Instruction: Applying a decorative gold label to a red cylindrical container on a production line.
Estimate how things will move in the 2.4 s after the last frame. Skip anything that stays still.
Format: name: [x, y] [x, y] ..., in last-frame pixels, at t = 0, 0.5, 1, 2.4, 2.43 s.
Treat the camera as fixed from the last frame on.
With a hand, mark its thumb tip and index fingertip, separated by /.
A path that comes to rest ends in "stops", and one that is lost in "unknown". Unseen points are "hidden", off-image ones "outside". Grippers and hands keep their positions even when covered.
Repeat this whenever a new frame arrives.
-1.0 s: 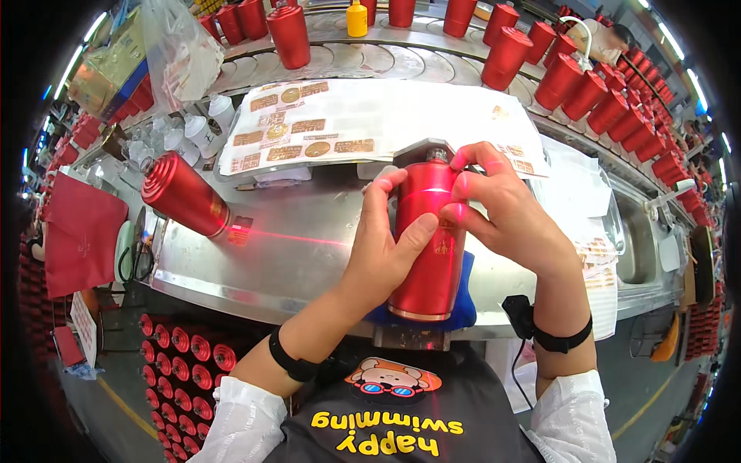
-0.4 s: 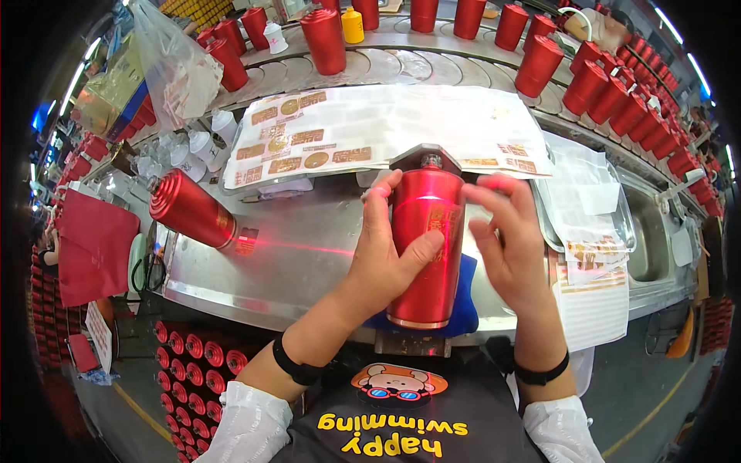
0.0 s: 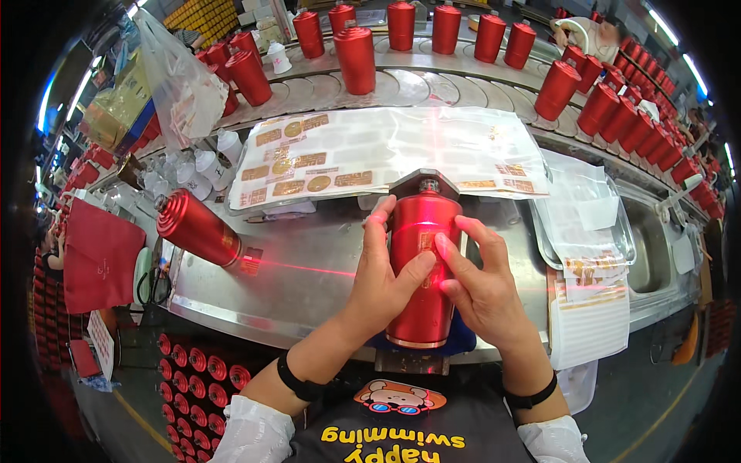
left hand: [431, 255]/[391, 203] [427, 236]/[399, 194] [403, 230]/[395, 195] [413, 246]/[398, 202] [410, 245]/[396, 202]
right hand: [441, 282]/[441, 239] [444, 247]/[466, 206] [459, 234]/[462, 206] [457, 248]/[463, 215] [455, 250]/[464, 213]

